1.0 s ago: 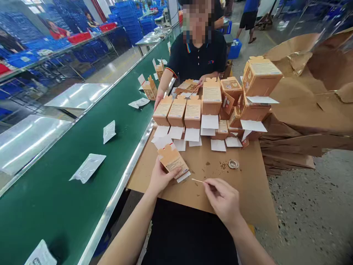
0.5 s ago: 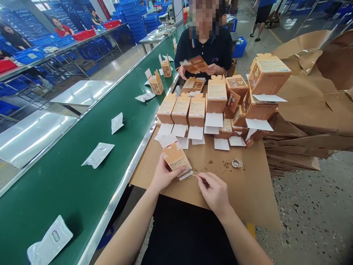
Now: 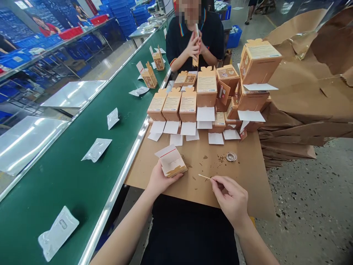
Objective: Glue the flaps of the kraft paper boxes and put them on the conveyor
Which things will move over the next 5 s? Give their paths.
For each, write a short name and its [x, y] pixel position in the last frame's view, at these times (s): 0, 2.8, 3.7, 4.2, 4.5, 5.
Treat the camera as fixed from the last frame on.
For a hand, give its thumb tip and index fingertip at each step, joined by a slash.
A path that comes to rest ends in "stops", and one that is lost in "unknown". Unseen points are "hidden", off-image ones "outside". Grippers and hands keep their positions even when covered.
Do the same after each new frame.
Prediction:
cotton swab: [206, 177] [249, 177] [239, 158] [192, 173] [191, 173] [196, 173]
kraft paper box: [173, 163] [90, 150] [156, 167] [161, 156] [161, 154] [166, 158]
left hand: [181, 173]/[172, 160] [114, 151]/[121, 143] [151, 172]/[159, 160] [173, 157]/[165, 151] [175, 157]/[165, 151] [180, 163]/[165, 154]
right hand: [214, 179]/[210, 185] [259, 182]/[258, 185] [248, 160]/[244, 164] [198, 173]/[194, 179] [195, 172]/[191, 178] [204, 174]/[199, 179]

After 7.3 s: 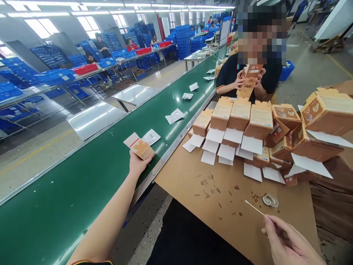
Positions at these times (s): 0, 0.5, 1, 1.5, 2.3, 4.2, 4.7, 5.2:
cotton swab: [255, 208] [272, 215] [294, 224] [283, 207] [212, 193] [252, 212] [278, 217] [289, 207]
kraft paper box: [141, 149] [185, 105] stops
kraft paper box: [202, 122] [202, 122] [194, 116] [195, 168] [199, 166] [151, 142] [164, 129] [164, 129]
kraft paper box: [222, 113] [222, 113] [222, 113] [222, 113] [222, 113] [222, 113] [222, 113] [215, 142]
left hand: [153, 155]/[139, 150] [162, 135]/[156, 130] [193, 116]/[189, 115] [202, 178]/[191, 164] [206, 178]/[196, 164] [160, 151]/[146, 143] [210, 109]/[205, 113] unknown

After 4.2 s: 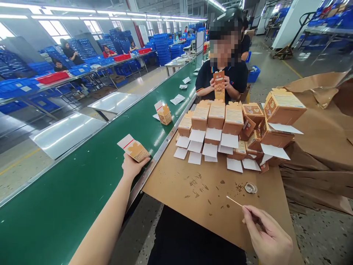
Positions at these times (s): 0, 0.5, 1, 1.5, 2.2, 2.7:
cotton swab: [236, 202] [256, 201] [264, 191] [242, 197] [221, 202] [230, 211]
kraft paper box: [136, 150] [146, 136] stops
kraft paper box: [200, 116] [200, 116] [197, 143] [194, 173] [197, 177] [196, 183]
left hand: [147, 158]/[131, 151] [190, 112]/[187, 116] unknown
right hand: [246, 210]/[245, 215] [269, 212]/[265, 215] [276, 197]/[268, 201] [250, 201]/[245, 204] [230, 206]/[224, 210] [241, 218]/[235, 222]

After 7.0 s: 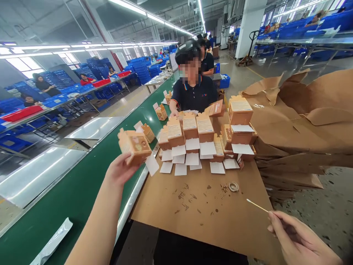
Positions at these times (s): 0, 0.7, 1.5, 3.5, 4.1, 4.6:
cotton swab: [258, 206] [225, 197] [205, 211] [240, 189] [203, 209] [216, 210]
kraft paper box: [135, 146] [178, 185] [180, 190] [152, 133] stops
kraft paper box: hidden hidden [162, 130] [136, 151] [179, 187] [188, 194]
left hand: [134, 154]/[139, 145] [184, 198]/[176, 185] [187, 207]/[180, 192] [140, 160]/[142, 153] [189, 200]/[177, 187] [195, 208]/[185, 192]
right hand: [269, 212]/[267, 216] [230, 199]/[227, 203] [213, 212]/[209, 220] [249, 193]/[245, 197] [212, 210]/[208, 217] [227, 214]/[222, 219]

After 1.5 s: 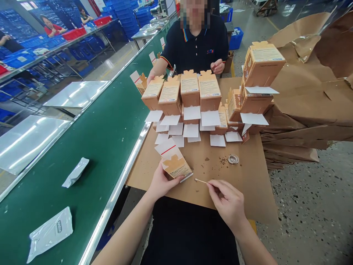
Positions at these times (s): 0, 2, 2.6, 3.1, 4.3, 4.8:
cotton swab: [202, 181] [243, 162] [200, 179] [214, 181] hidden [235, 177]
kraft paper box: [175, 162] [130, 81] stops
kraft paper box: [153, 92] [114, 115] [176, 159] [185, 167] [121, 112] [121, 112]
left hand: [183, 177]/[176, 163] [124, 127]/[129, 121] [186, 171]/[173, 158] [191, 177]/[181, 163] [98, 175]/[71, 180] [169, 88]/[162, 97]
right hand: [210, 182]/[206, 189] [252, 166]/[246, 169] [209, 180]/[204, 186] [225, 184]/[220, 189] unknown

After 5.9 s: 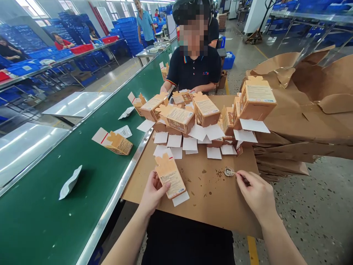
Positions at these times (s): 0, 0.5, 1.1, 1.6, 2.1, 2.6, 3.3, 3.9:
cotton swab: [233, 172] [189, 194] [207, 199] [209, 200] [231, 197] [246, 190] [235, 175] [207, 188]
kraft paper box: [170, 177] [171, 173] [176, 183] [68, 190] [46, 192] stops
kraft paper box: [179, 118] [179, 118] [179, 118] [179, 118] [179, 118] [176, 131] [168, 177] [176, 168]
left hand: [168, 180]/[163, 171] [174, 182]/[163, 168] [182, 196]/[175, 179] [108, 183]/[85, 183] [108, 173]/[85, 165] [163, 132]/[180, 124] [167, 182]/[165, 178] [183, 176]/[169, 164]
right hand: [239, 173]/[236, 177] [194, 193]/[189, 201] [217, 201]/[212, 207] [220, 204]/[218, 209] [243, 204]/[241, 205] [260, 198]/[256, 202] [240, 176]/[236, 179] [216, 190]/[212, 194]

